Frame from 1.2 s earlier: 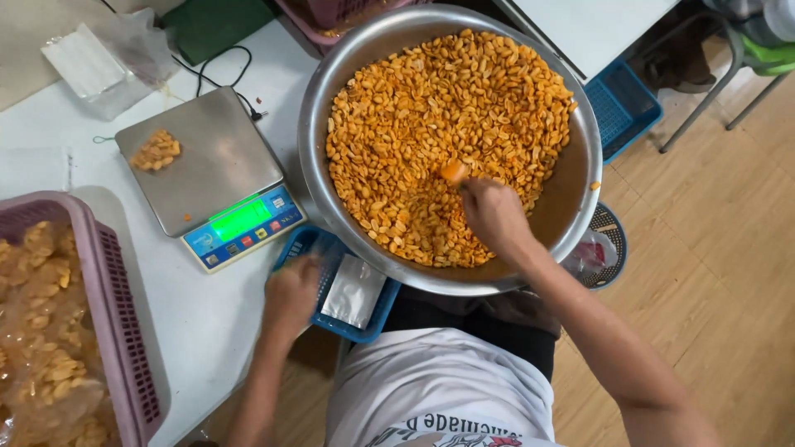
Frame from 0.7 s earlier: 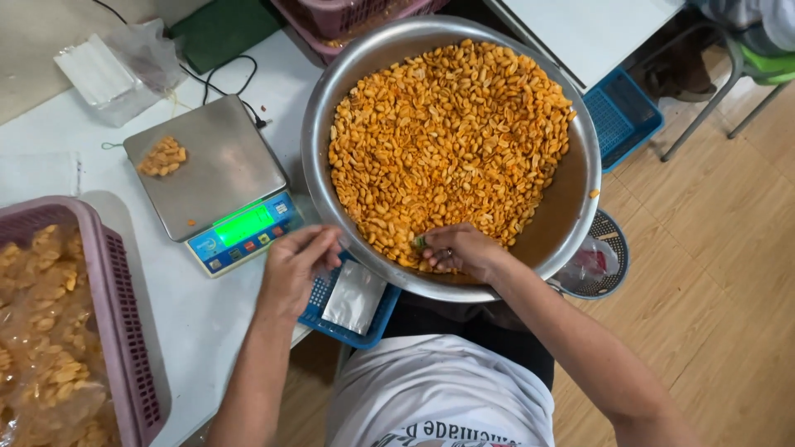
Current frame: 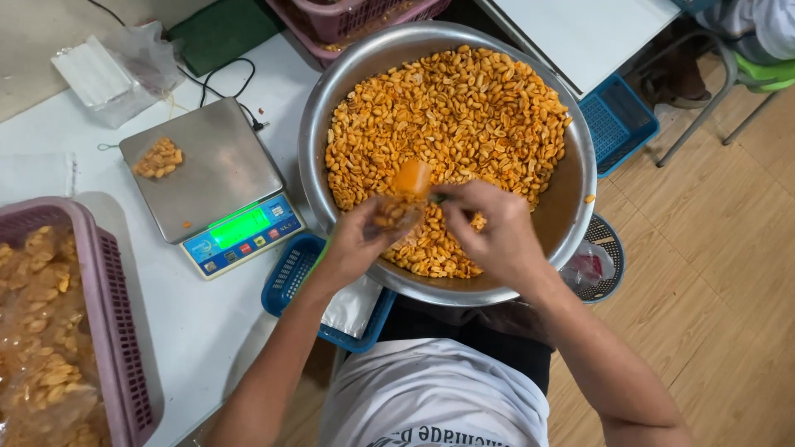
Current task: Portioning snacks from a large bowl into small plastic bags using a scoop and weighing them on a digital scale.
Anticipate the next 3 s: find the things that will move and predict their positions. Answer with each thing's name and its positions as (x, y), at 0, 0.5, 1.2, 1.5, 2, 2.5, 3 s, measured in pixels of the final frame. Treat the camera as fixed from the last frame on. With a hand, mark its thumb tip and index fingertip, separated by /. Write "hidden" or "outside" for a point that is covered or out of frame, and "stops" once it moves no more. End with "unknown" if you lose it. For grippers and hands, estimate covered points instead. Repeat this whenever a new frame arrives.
orange scoop with green handle: (414, 180) (429, 205) (411, 234) (432, 184) (450, 183) (425, 207) (388, 227)
small clear plastic snack bag: (158, 159) (158, 159) (194, 157) (365, 215) (375, 223) hidden hidden
small clear plastic snack bag: (395, 214) (311, 144) (239, 146) stops
left hand: (404, 234)/(401, 204) (311, 144)/(313, 146) (145, 151)/(150, 158) (373, 232)/(348, 156) (372, 234)/(359, 199) (25, 418)/outside (349, 286)/(333, 283)
right hand: (442, 210)/(434, 195) (462, 219)/(450, 215) (443, 232)/(432, 231) (466, 200)/(456, 190) (491, 193)/(476, 184) (448, 212)/(435, 215) (414, 246)/(413, 250)

